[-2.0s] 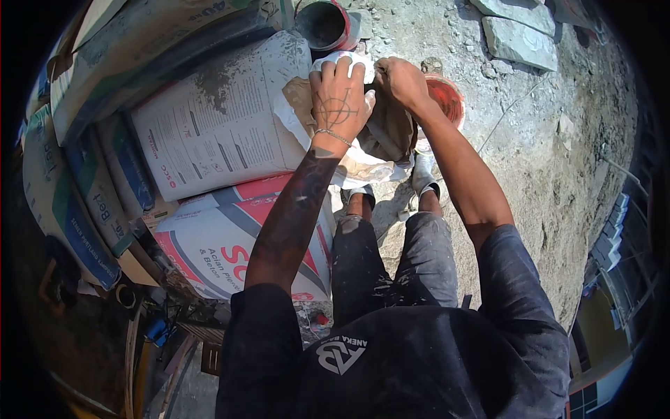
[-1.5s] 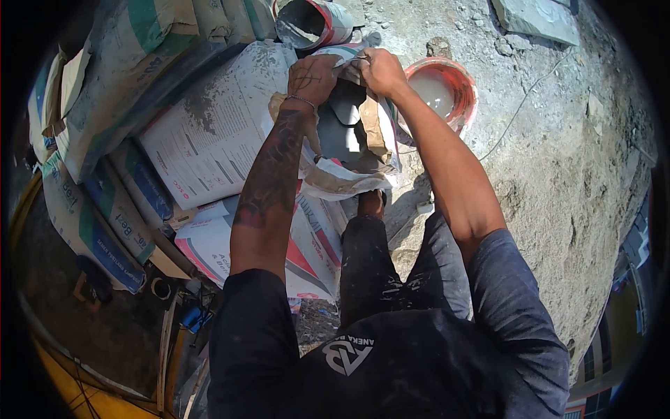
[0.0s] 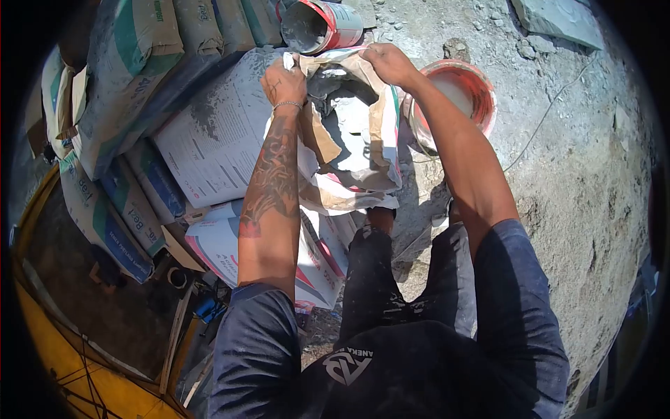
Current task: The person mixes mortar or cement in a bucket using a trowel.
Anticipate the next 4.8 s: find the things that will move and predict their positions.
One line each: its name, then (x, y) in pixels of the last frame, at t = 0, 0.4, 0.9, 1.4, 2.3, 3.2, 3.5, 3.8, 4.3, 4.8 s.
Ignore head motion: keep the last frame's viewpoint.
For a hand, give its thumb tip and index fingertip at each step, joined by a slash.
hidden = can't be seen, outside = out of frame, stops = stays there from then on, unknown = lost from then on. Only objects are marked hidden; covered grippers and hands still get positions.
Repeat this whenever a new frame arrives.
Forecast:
torn paper sack of mortar powder: (348, 128) (351, 121) (353, 127) (347, 133) (351, 146) (333, 146) (327, 148) (327, 153) (332, 140) (332, 137)
left hand: (298, 58)/(290, 65) (287, 47)/(272, 61) (336, 96)/(306, 70) (369, 164)/(359, 135) (354, 195)/(344, 174) (367, 219)/(348, 202) (329, 197)/(316, 187) (318, 165)/(297, 166) (295, 146)/(289, 147) (304, 153)/(286, 156)
right hand: (367, 54)/(370, 60) (442, 108)/(438, 106) (419, 177)/(416, 182) (411, 240)/(410, 245) (444, 213)/(457, 202) (325, 246)/(324, 235) (336, 251)/(348, 249) (317, 217)/(323, 203) (320, 190)/(322, 187) (324, 193)/(336, 184)

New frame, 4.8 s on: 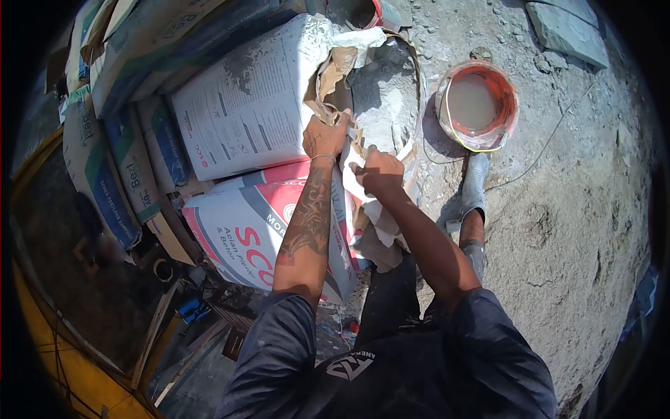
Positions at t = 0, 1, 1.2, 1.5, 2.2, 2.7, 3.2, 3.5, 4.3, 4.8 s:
torn paper sack of mortar powder: (375, 105) (381, 116) (383, 121) (382, 120) (380, 110) (385, 106) (378, 94) stops
left hand: (345, 115)/(322, 120) (345, 118)/(305, 96) (346, 121)/(303, 99) (344, 122)/(301, 104) (344, 138)/(316, 117) (345, 117)/(307, 95) (347, 127)/(307, 97) (350, 130)/(310, 98) (352, 123)/(308, 96) unknown
right hand: (358, 163)/(372, 156) (368, 195)/(369, 194) (379, 201)/(377, 197) (391, 209)/(390, 202) (397, 164)/(397, 161) (423, 167)/(424, 167) (399, 150)/(415, 150) (380, 141)/(400, 138) (389, 129)/(401, 129) (387, 134)/(398, 130)

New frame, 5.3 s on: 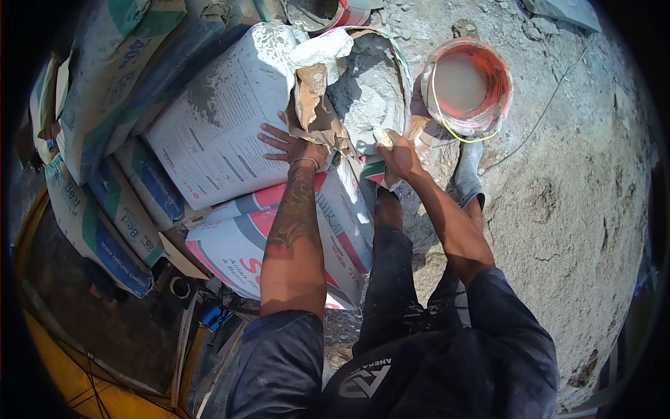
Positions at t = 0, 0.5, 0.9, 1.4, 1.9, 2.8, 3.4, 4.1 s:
wooden-handled trowel: (377, 126) (381, 130) (427, 123) (485, 108) (475, 99) (498, 105) (440, 105) (375, 111)
left hand: (327, 132)/(278, 114) (312, 137)/(274, 122) (310, 143)/(278, 131) (305, 149)/(278, 131) (302, 152)/(274, 134) (324, 140)/(278, 117) (335, 135)/(282, 117) (333, 135)/(281, 115)
right hand: (379, 145)/(388, 133) (394, 154)/(397, 141) (458, 168)/(459, 151) (497, 146)/(498, 139) (499, 130)/(501, 120) (498, 137)/(505, 137) (365, 122)/(377, 118) (369, 122)/(380, 113)

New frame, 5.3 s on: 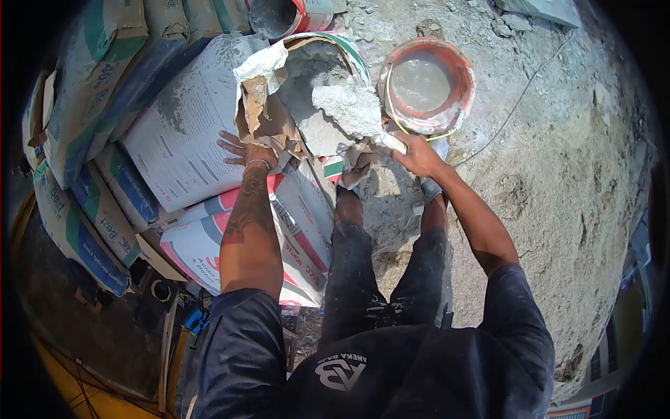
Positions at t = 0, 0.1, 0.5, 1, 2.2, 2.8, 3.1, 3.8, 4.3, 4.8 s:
wooden-handled trowel: (358, 117) (382, 120) (437, 103) (429, 100) (337, 143) (317, 134) (314, 131) (310, 132) (337, 103) (440, 103)
right hand: (393, 152)/(392, 135) (414, 157)/(413, 141) (437, 139)/(440, 134) (430, 128)/(434, 128) (327, 157)/(340, 156) (313, 145)/(325, 146) (312, 141)/(322, 138) (311, 143)/(323, 142) (357, 136)/(365, 132) (451, 132)/(455, 132)

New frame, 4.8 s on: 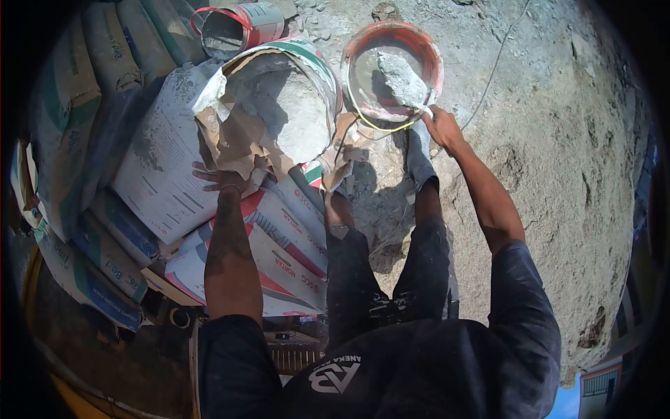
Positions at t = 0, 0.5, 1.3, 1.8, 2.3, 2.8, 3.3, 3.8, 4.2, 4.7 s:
wooden-handled trowel: (406, 86) (401, 89) (372, 103) (295, 133) (288, 130) (283, 128) (367, 104) (390, 89) (388, 84) (391, 98)
left hand: (247, 169)/(207, 161) (227, 175)/(199, 157) unknown
right hand: (423, 115)/(428, 113) (415, 106)/(424, 109) (378, 145)/(386, 141) (288, 135)/(302, 130) (285, 138)/(298, 129) (298, 150)/(307, 144) (378, 145)/(384, 138) (392, 115)/(404, 117) (392, 95)/(394, 107) (391, 111)/(387, 120)

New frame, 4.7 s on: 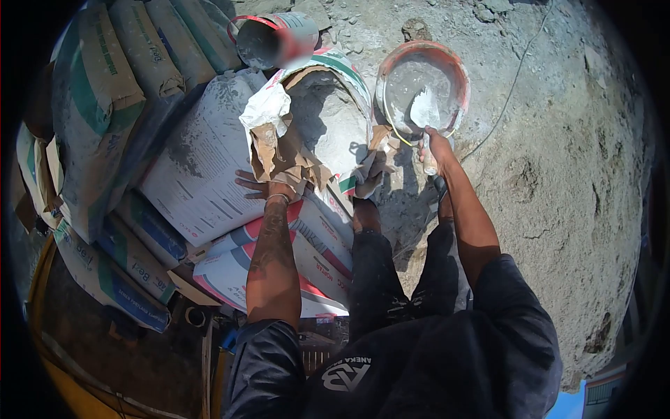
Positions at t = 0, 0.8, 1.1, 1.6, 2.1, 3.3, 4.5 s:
wooden-handled trowel: (425, 117) (335, 154) (326, 153) (319, 144) (387, 131) (419, 105) hidden
right hand: (425, 129)/(421, 137) (327, 151)/(339, 150) (322, 160)/(331, 156) (331, 166)/(336, 162) (405, 169)/(404, 164) (423, 109)/(420, 115) (320, 148)/(333, 142)

